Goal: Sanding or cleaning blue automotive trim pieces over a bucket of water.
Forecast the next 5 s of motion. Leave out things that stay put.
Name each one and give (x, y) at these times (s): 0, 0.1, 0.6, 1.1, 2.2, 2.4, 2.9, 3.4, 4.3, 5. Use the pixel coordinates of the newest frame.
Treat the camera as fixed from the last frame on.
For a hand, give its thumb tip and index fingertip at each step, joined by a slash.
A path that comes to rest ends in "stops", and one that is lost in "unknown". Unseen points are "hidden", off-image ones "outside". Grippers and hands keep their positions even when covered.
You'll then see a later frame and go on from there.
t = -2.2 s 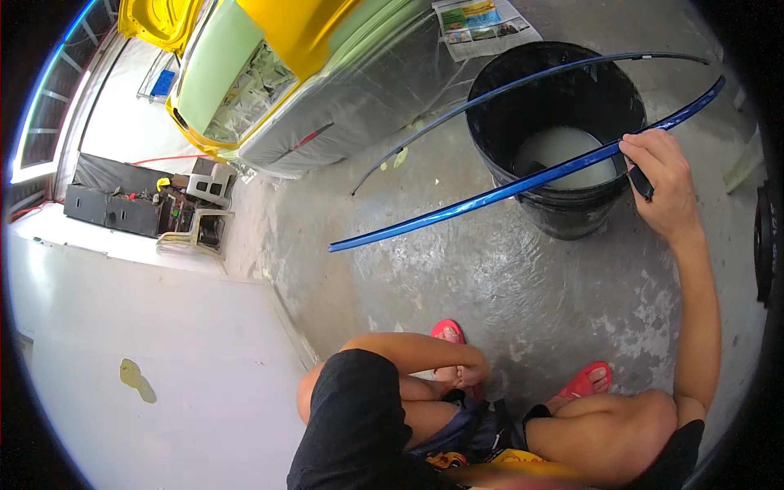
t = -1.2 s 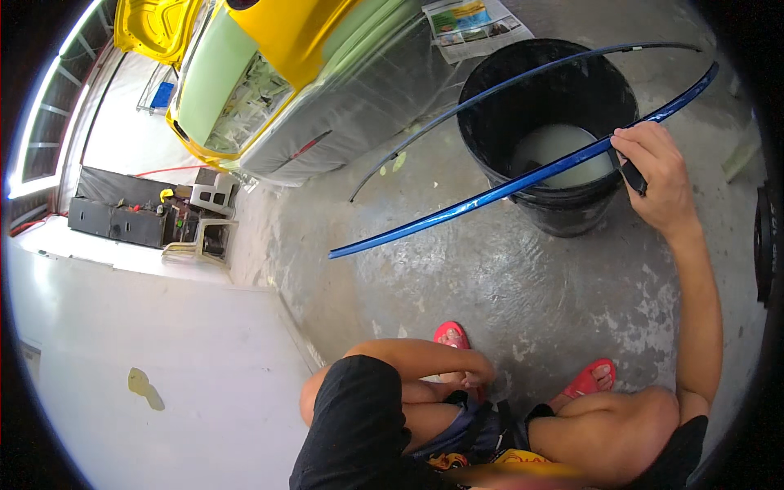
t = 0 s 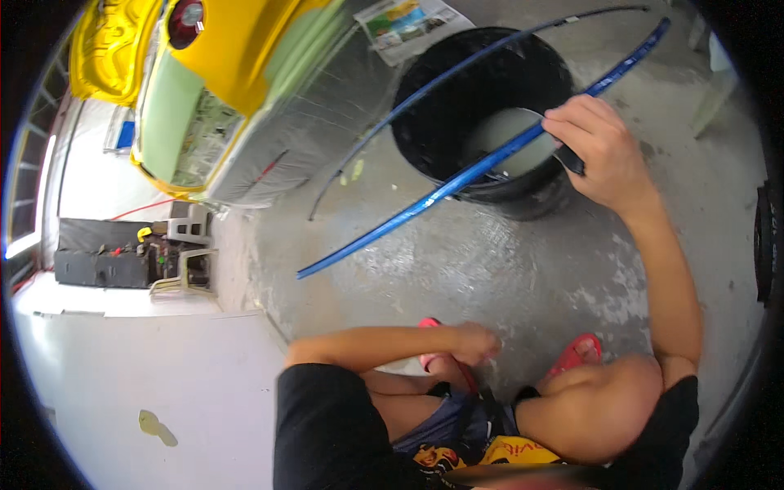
wide glossy blue trim strip: (480, 168) (484, 165) (484, 165) (496, 163) (508, 180) (497, 181) stops
small black sanding tool: (570, 159) (568, 159) (574, 155) (600, 136) (612, 154) (581, 187) (617, 147) (595, 177) (579, 196) (566, 202)
left hand: (482, 360)/(482, 356) (492, 355)/(493, 346) (437, 219)/(427, 188) (461, 200)/(457, 178) (482, 203)/(484, 180) stops
right hand: (569, 146)/(554, 123) (569, 148)/(553, 124) (571, 142)/(554, 121) (595, 127)/(575, 106) (600, 143)/(582, 116) (585, 157)/(561, 130) (606, 151)/(584, 115) (593, 155)/(567, 127) (581, 168)/(554, 149) (568, 179)/(537, 151)

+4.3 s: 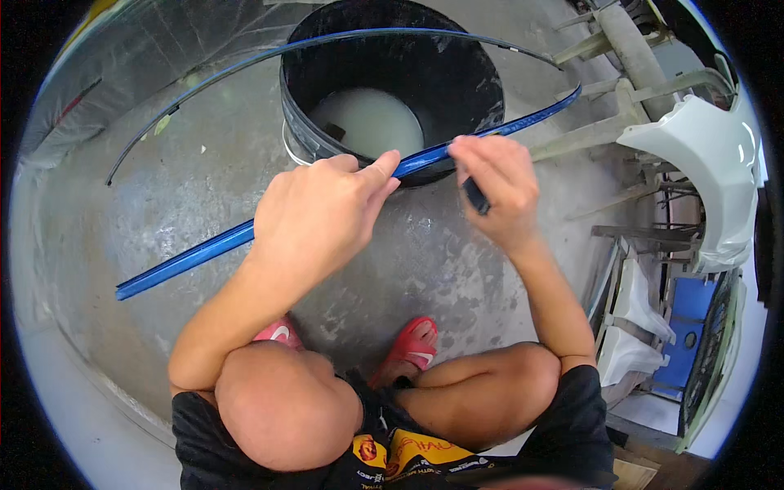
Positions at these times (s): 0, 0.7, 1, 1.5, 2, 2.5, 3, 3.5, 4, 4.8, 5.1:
small black sanding tool: (475, 196) (468, 200) (452, 210) (505, 175) (464, 202) (509, 173) (516, 170) (539, 143) (557, 128) (534, 154) (524, 164)
right hand: (478, 171)/(467, 148) (467, 178)/(457, 146) (462, 180)/(446, 154) (477, 169)/(472, 134) (463, 174)/(452, 152) (500, 157)/(496, 131) (518, 147)/(515, 124) (524, 127)/(524, 113) (549, 112)/(550, 104) (515, 139)/(513, 115) (516, 144)/(513, 124)

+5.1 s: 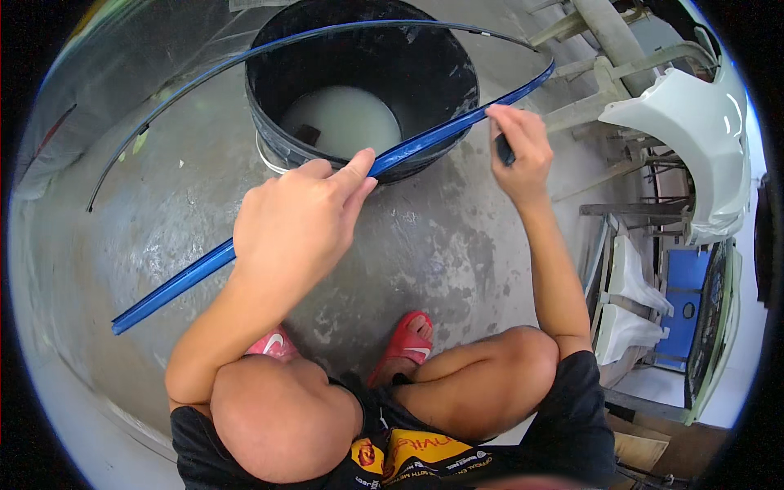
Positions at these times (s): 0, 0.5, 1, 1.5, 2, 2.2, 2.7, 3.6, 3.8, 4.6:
wide glossy blue trim strip: (383, 162) (387, 160) (385, 160) (389, 157) (386, 155) (386, 153) (392, 142) (424, 120) stops
small black sanding tool: (505, 149) (541, 102) (532, 114) (541, 94) (507, 135) (467, 165) (500, 139) (511, 136) (483, 148) (485, 147)
left hand: (362, 186)/(365, 158) (368, 189)/(364, 160) (364, 185)/(366, 156) (369, 184)/(370, 155) (368, 181)/(368, 155) (366, 178)/(366, 152) (370, 170)/(356, 158) (409, 138)/(389, 138) stops
right hand: (495, 130)/(490, 110) (532, 89)/(531, 78) (522, 99)/(519, 83) (533, 87)/(529, 72) (495, 121)/(486, 96) (465, 146)/(446, 122) (484, 119)/(480, 100) (486, 119)/(480, 97) (474, 126)/(463, 108) (466, 132)/(450, 106)

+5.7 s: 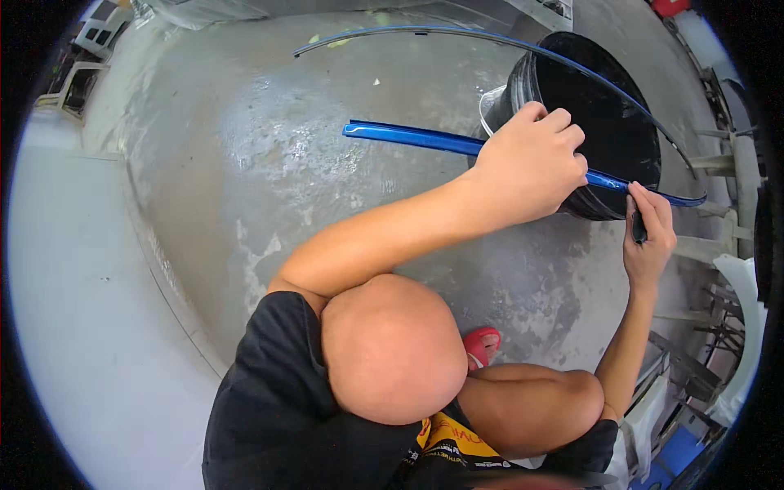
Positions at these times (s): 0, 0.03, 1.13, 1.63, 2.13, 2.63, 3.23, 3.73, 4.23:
wide glossy blue trim strip: (594, 178) (596, 177) (623, 184) (622, 182) (616, 179) (624, 183) (620, 181) (604, 176) (606, 177)
small black sanding tool: (638, 225) (639, 224) (651, 224) (641, 222) (622, 218) (646, 217) (633, 220) (651, 222) (617, 224)
left hand: (576, 183)/(566, 167) (575, 182)/(565, 167) (598, 184)/(579, 173) (594, 181)/(578, 169) (593, 177)/(576, 165) (590, 178)/(578, 164) (590, 179)/(578, 166) (513, 159)/(516, 141) (523, 170)/(531, 152)
right hand: (632, 202)/(632, 182) (632, 201)/(633, 183) (640, 207)/(645, 186) (636, 201)/(639, 185) (632, 204)/(634, 187) (633, 206)/(638, 190) (637, 209)/(641, 189) (645, 205)/(650, 188) (619, 209)/(620, 190)

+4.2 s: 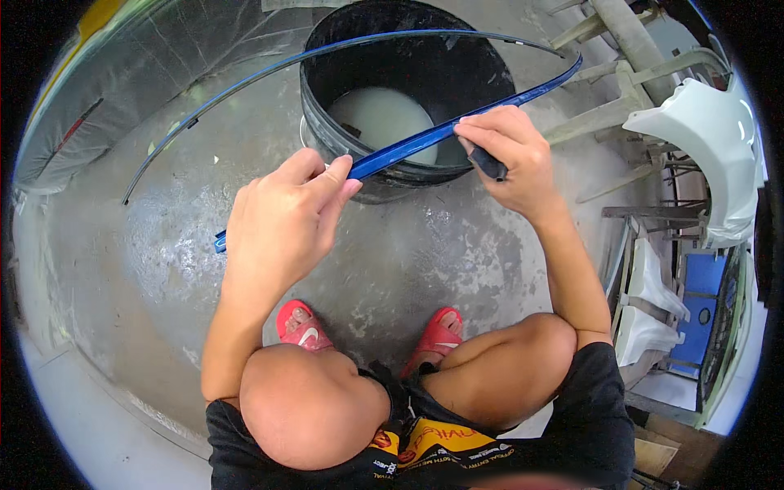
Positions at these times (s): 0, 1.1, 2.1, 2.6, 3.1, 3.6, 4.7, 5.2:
wide glossy blue trim strip: (439, 132) (445, 130) (441, 131) (424, 139) (417, 143) (412, 144) (397, 152) (397, 148)
small black sanding tool: (488, 163) (519, 137) (502, 147) (467, 174) (468, 174) (462, 177) (456, 181) (419, 197)
left hand: (346, 187)/(345, 163) (351, 186)/(347, 165) (351, 184)/(346, 163) (354, 183)/(349, 166) (354, 186)/(349, 165) (358, 182)/(351, 161) (365, 180)/(351, 180) (356, 182)/(351, 166)
right hand: (482, 146)/(471, 128) (495, 133)/(485, 111) (481, 143)/(466, 120) (462, 155)/(443, 140) (451, 160)/(432, 137) (441, 163)/(418, 144) (435, 173)/(407, 148) (418, 176)/(398, 158)

